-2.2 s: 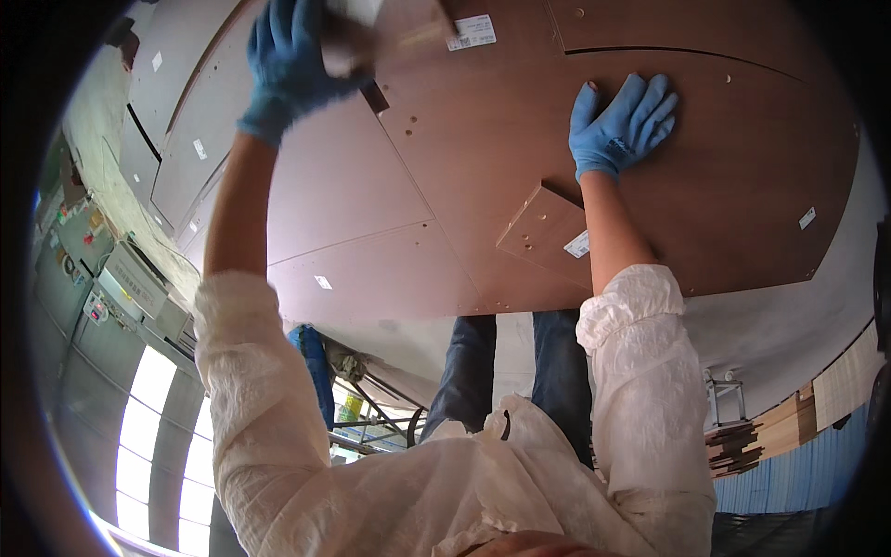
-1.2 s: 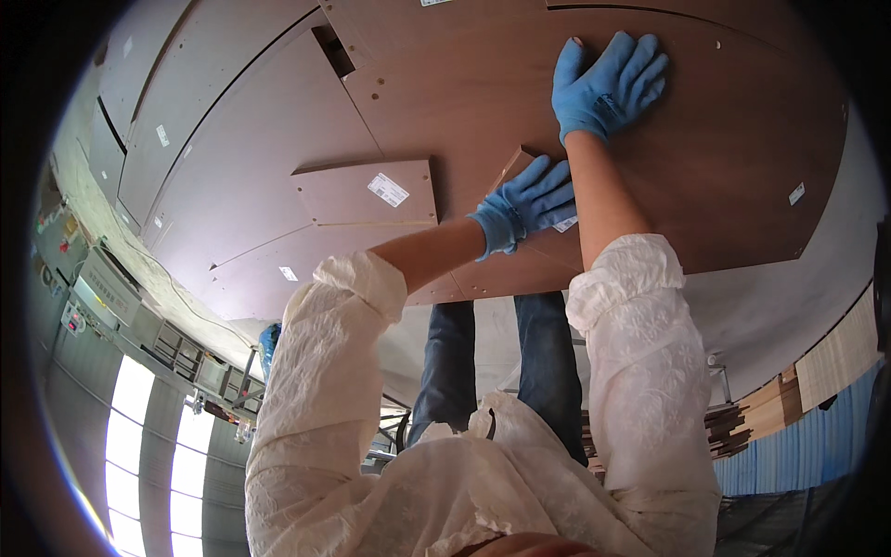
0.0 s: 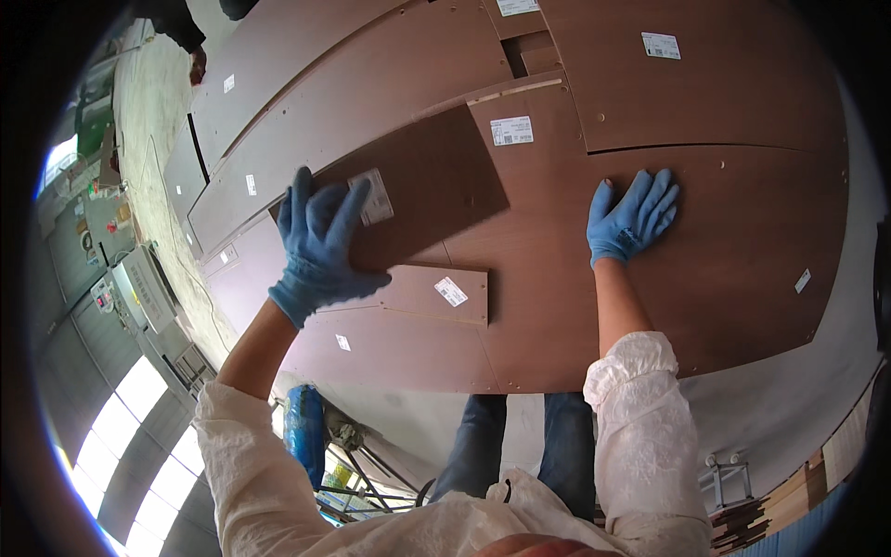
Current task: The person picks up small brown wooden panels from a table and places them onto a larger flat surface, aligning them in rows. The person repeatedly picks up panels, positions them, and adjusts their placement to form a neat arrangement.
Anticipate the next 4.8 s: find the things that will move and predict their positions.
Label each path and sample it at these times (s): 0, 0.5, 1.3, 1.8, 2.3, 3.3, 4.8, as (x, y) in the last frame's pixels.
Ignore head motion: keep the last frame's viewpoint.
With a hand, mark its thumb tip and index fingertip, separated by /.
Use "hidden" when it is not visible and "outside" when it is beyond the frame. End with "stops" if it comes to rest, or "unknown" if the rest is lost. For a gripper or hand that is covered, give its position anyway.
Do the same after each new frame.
small brown drilled panel with label: (397, 192) (437, 56) (460, 47) (461, 51) (466, 50) (474, 55) (478, 52)
left hand: (375, 270)/(366, 183) (416, 119)/(404, 29) (432, 94)/(420, 32) (449, 79)/(396, 45) (448, 81)/(407, 43) (407, 67)/(383, 52) (406, 120)/(406, 38)

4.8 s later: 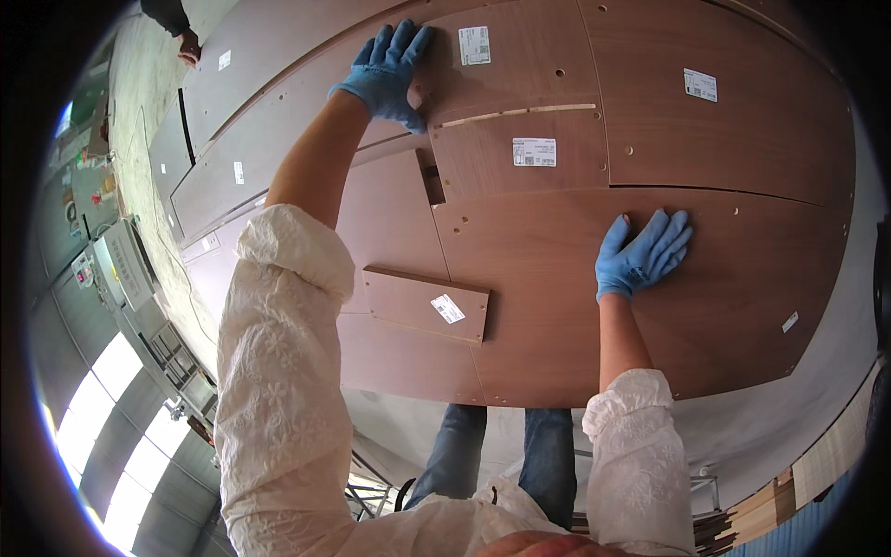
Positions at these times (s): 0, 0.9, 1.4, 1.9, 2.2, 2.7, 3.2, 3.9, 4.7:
small brown grooved panel with label: (427, 305) (427, 305) (427, 305) (427, 305) (427, 305) (427, 305) (402, 325) (300, 485) (282, 555)
small brown drilled panel with label: (501, 56) (461, 46) (462, 45) (464, 44) (442, 51) (414, 336) (389, 430) (324, 469) (305, 539)
left hand: (414, 120)/(425, 30) (413, 58)/(380, 76) unknown
right hand: (625, 215)/(661, 210) (623, 217)/(659, 212) (621, 219)/(657, 213) (619, 219)/(655, 213) (620, 217)/(655, 213) (619, 211)/(656, 208) (452, 339)/(436, 288) (358, 480)/(364, 423) (319, 546)/(291, 532)

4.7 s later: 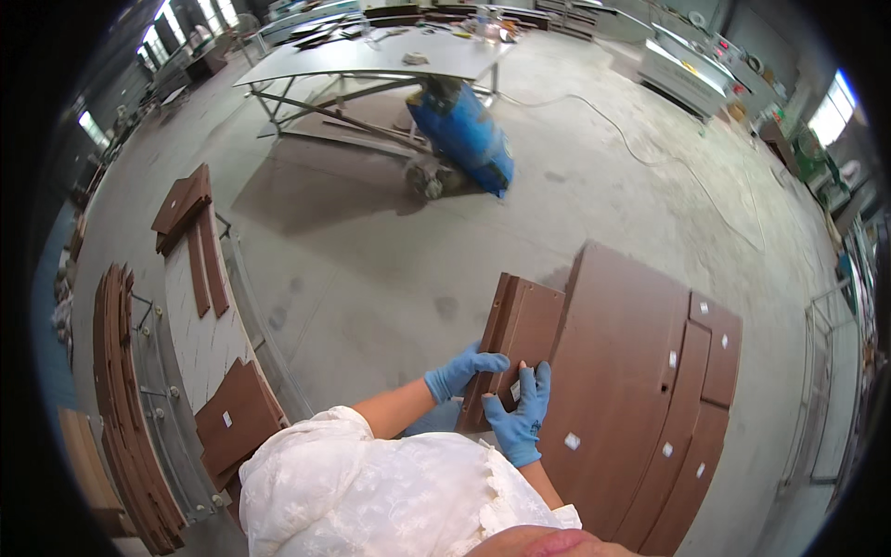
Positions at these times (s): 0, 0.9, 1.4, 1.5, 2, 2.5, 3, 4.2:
small brown grooved panel with label: (526, 348) (358, 103) (318, 72) (318, 67) (310, 47) (310, 39) stops
small brown drilled panel with label: (487, 348) (384, 145) (330, 97) (330, 90) (325, 61) (327, 47) (328, 49) (327, 38)
left hand: (505, 359)/(514, 345) (355, 131)/(353, 142) (316, 92)/(317, 98) (316, 86)/(317, 92) (305, 63)/(306, 67) (307, 48)/(308, 51) (312, 47)/(310, 56) (352, 47)/(353, 50)
right hand: (485, 397)/(526, 365) (385, 132)/(386, 135) (337, 92)/(343, 97) (337, 86)/(341, 91) (343, 56)/(348, 60) (343, 66)/(350, 61) stops

